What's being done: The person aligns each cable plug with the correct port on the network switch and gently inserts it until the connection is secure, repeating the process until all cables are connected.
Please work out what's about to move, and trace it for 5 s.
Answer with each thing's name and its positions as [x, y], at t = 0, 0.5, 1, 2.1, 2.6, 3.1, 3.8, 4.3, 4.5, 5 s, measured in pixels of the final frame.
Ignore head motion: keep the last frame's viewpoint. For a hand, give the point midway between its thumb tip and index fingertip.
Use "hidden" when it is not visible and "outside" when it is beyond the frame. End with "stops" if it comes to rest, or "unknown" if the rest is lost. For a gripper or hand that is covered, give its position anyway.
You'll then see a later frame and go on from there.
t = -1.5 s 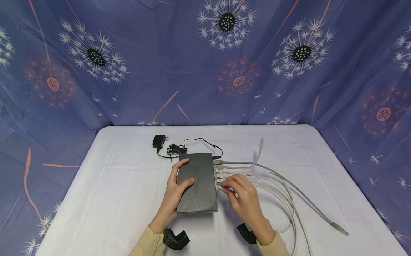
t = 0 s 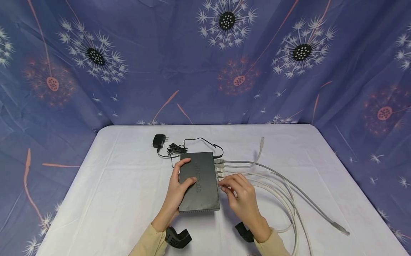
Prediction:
dark gray network switch: [199, 181] [199, 183] [200, 184] [203, 183] [204, 189] [203, 193] [206, 195] [208, 196] stops
white ethernet cable: [266, 188] [265, 188] [265, 189] [262, 182] [259, 176] [257, 175] [255, 173] [254, 170] stops
left hand: [196, 169] [195, 170] [195, 171] [198, 173] [190, 177] [191, 183] [193, 189] [195, 192] stops
right hand: [224, 186] [224, 188] [225, 186] [225, 191] [228, 193] [226, 193] [229, 192] stops

